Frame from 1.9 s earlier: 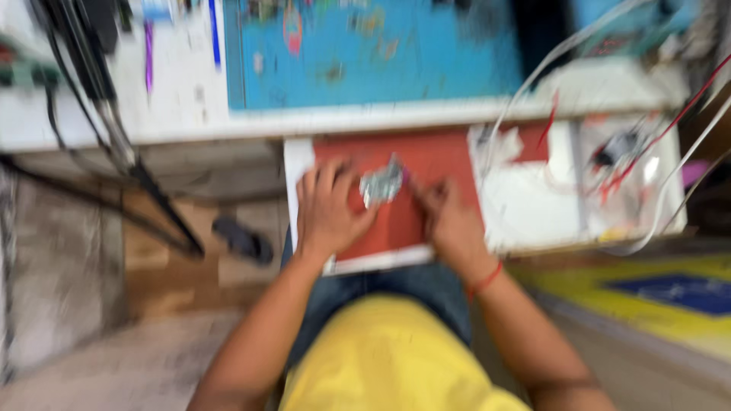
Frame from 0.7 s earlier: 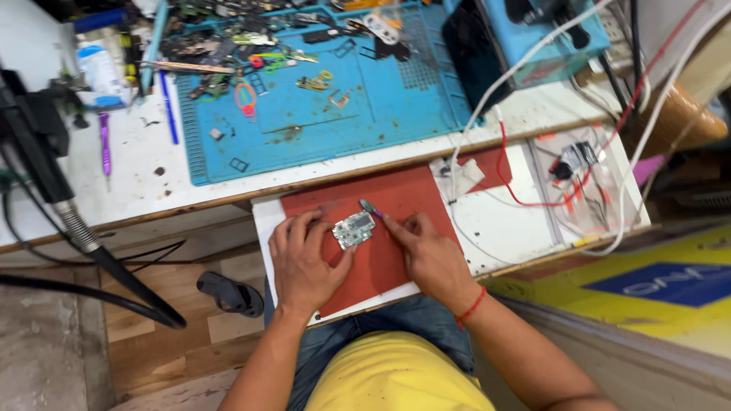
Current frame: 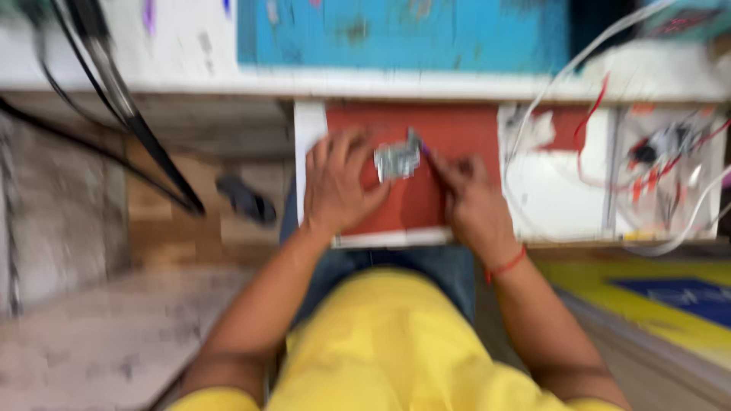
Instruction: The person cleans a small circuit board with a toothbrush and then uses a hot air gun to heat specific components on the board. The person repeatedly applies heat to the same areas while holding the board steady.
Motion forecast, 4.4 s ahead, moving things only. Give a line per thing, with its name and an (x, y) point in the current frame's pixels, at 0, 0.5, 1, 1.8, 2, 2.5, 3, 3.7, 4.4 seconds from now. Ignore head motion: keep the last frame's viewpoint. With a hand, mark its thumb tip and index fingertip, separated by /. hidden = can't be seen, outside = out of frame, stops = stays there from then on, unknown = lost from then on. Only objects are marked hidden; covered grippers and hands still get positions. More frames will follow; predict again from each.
purple toothbrush: (424, 148) (424, 139) (411, 165) (409, 170) (397, 165) (398, 175) (400, 164) stops
small green circuit board: (396, 161) (398, 150) (400, 150) (405, 145) (404, 147) (402, 152) (404, 144) (402, 149) (402, 152)
left hand: (388, 184)/(373, 143) (392, 171)/(376, 141) (392, 170)/(377, 140) (393, 173)/(380, 130) (392, 175)/(379, 130) (392, 175)/(380, 139) (390, 172)/(380, 138) (390, 175)/(379, 143) (390, 176)/(379, 146)
right hand: (446, 193)/(424, 162) (442, 183)/(425, 155) (440, 191)/(419, 155) (439, 200)/(412, 161) (436, 206)/(408, 171) (443, 190)/(411, 158) (436, 197)/(414, 167) stops

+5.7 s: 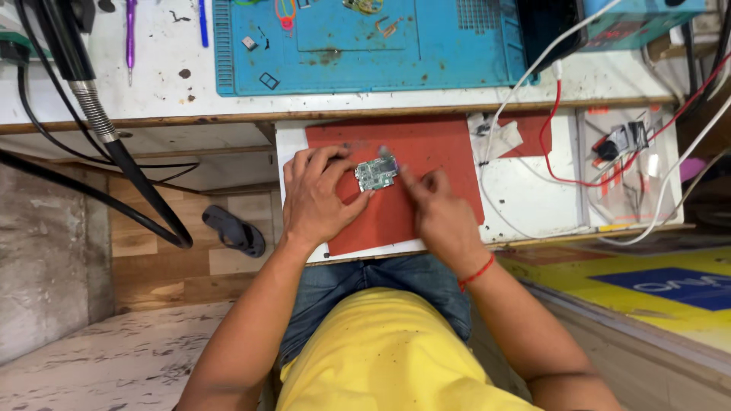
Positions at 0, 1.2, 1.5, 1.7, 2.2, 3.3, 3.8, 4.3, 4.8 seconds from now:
purple toothbrush: (397, 167) (392, 187) (394, 187) (381, 184) (392, 156) (386, 179) (395, 160) stops

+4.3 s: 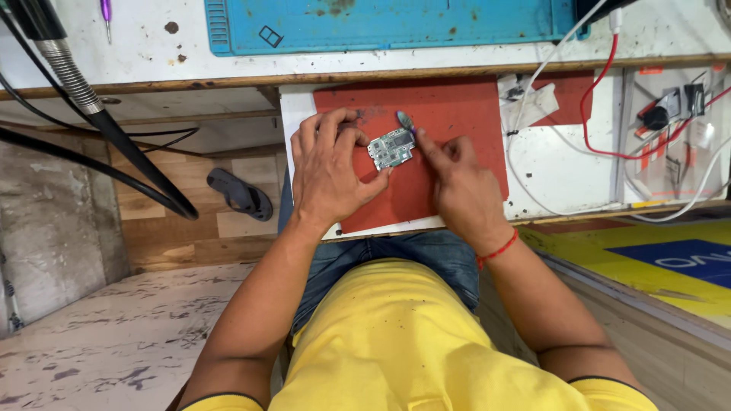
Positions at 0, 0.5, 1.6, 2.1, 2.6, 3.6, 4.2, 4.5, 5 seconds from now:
purple toothbrush: (413, 130) (411, 135) (383, 144) (394, 147) (408, 156) (402, 158) (408, 161) (393, 170) (394, 161)
right hand: (439, 176)/(414, 142) (439, 185)/(405, 153) (418, 180)/(391, 147) (429, 175)/(400, 141) (436, 183)/(406, 148) (434, 185)/(409, 154) (435, 192)/(407, 161) (434, 189)/(403, 155) (429, 194)/(402, 163)

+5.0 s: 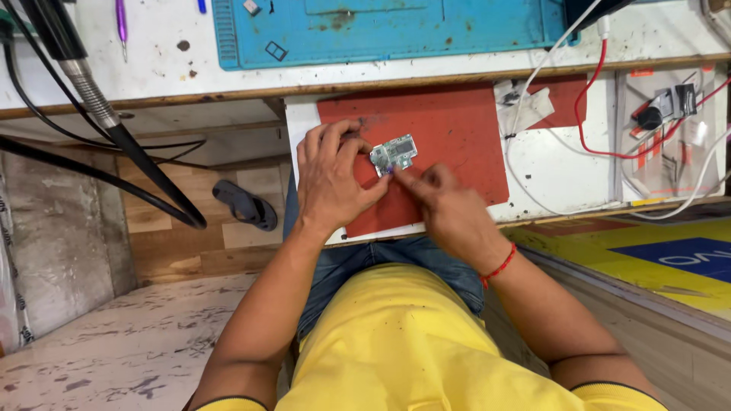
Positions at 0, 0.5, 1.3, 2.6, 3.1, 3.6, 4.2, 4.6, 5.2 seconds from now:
purple toothbrush: (391, 169) (401, 159) (401, 146) (387, 169) (385, 165) (390, 164) (415, 143) (712, 238) (502, 170)
small green circuit board: (394, 154) (390, 155) (387, 156) (389, 153) (387, 152) (390, 149) (388, 156) (374, 164) (374, 164)
left hand: (383, 181)/(365, 155) (382, 180)/(362, 154) (380, 181)/(363, 158) (378, 180)/(363, 150) (377, 178)/(363, 152) (380, 175)/(364, 147) (381, 179)/(366, 152) (402, 294)/(291, 134) outside/(66, 288)
right hand: (425, 199)/(398, 171) (432, 191)/(405, 161) (433, 193)/(409, 155) (426, 197)/(391, 168) (420, 192)/(391, 164) (429, 193)/(397, 164) (433, 169)/(421, 140) (675, 169)/outside (459, 181)/(458, 146)

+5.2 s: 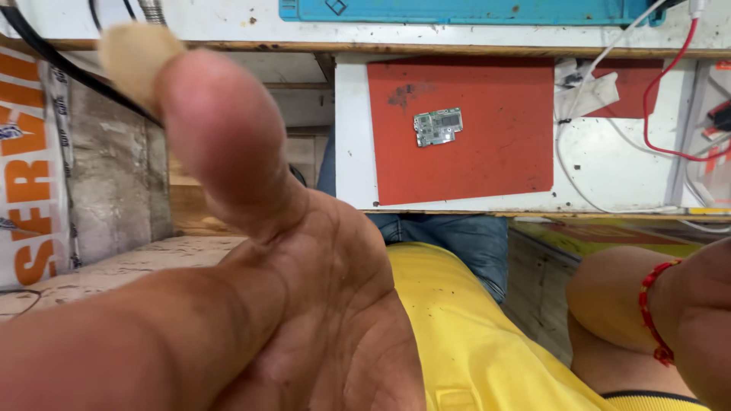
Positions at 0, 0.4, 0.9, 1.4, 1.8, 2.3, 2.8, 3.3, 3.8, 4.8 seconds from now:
purple toothbrush: (582, 150) (491, 116) (461, 147) (456, 143) (464, 129) (454, 145) (450, 150) (466, 138) (472, 126) (477, 118)
small green circuit board: (437, 127) (437, 127) (462, 121) (482, 112) (476, 115) (471, 113) (447, 121) (456, 118) (472, 112) (454, 129)
left hand: (292, 326)/(179, 157) (478, 147)/(460, 83) (444, 155)/(432, 120) (446, 154)/(436, 118) (445, 155)/(433, 120) (441, 157)/(427, 120) (439, 160)/(431, 120) (443, 154)/(428, 120) (445, 154)/(430, 121) (440, 162)/(425, 132)
right hand: (525, 162)/(531, 124) (507, 155)/(494, 116) (498, 176)/(475, 134) (501, 174)/(470, 135) (498, 165)/(471, 126) (484, 178)/(455, 136) (491, 180)/(464, 144) (498, 170)/(474, 128) (496, 167)/(472, 130) (495, 168)/(471, 134)

